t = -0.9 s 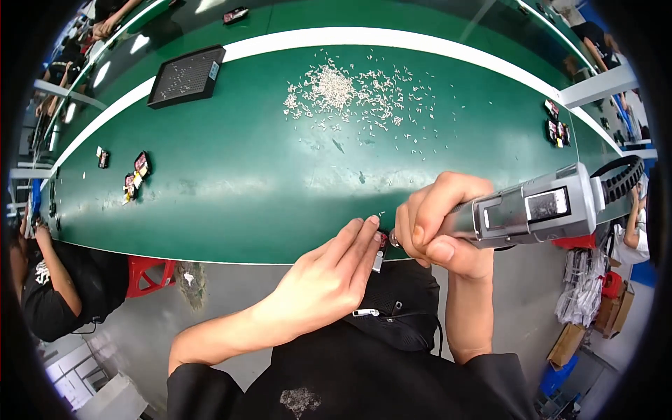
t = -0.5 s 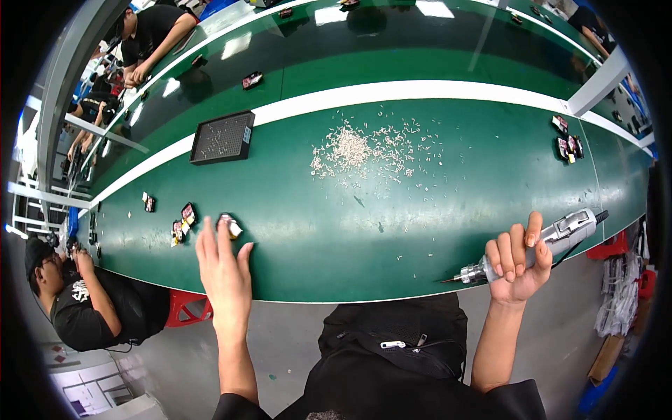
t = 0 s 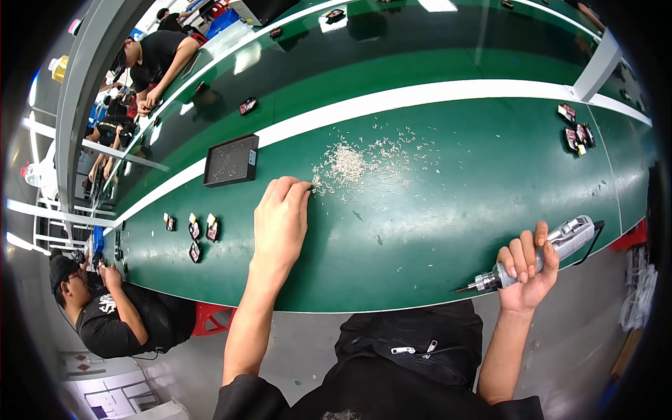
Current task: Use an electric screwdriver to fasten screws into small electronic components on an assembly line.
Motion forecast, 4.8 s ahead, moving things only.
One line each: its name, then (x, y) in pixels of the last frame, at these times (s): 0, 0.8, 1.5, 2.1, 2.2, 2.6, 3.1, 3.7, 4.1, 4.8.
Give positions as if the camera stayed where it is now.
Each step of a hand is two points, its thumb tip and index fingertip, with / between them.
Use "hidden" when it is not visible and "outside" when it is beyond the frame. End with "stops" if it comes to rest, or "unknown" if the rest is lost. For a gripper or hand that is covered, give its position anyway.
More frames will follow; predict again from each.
silver electric screwdriver: (533, 257) (529, 267) (508, 284) (508, 279) (509, 278) (532, 258) (527, 258) (517, 271) (470, 305) (434, 306)
small black electronic component: (248, 105) (248, 105) (248, 105) (248, 105) (248, 105) (248, 105) (216, 125) (356, 255) (361, 277) (383, 281)
tiny silver screw: (313, 187) hidden hidden (421, 296) (422, 297) (455, 279) (446, 279) (427, 299) (375, 340) hidden
left hand: (307, 195)/(306, 186) (358, 258)/(364, 253) unknown
right hand: (551, 239)/(543, 243) (557, 242)/(549, 244) (561, 259)/(549, 259) (553, 250)/(543, 251) (552, 246)/(542, 248) (558, 234)/(551, 235) (544, 240)/(538, 243) (538, 252)/(529, 256) (481, 298)/(472, 299) (401, 308)/(402, 307)

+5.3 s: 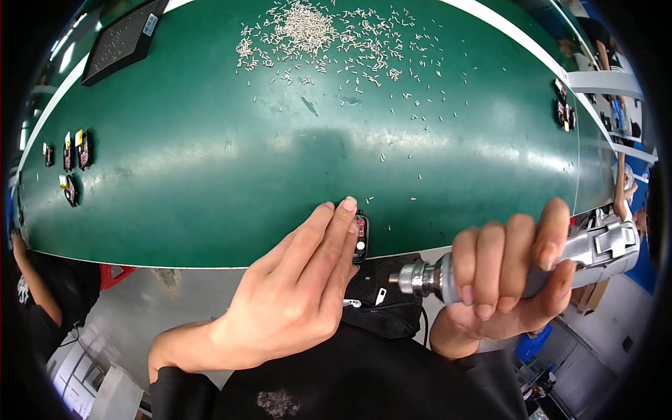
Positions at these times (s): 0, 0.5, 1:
silver electric screwdriver: (520, 265) (502, 212) (526, 218)
right hand: (570, 263)/(543, 254) (554, 187)/(519, 185) (471, 240)/(473, 208)

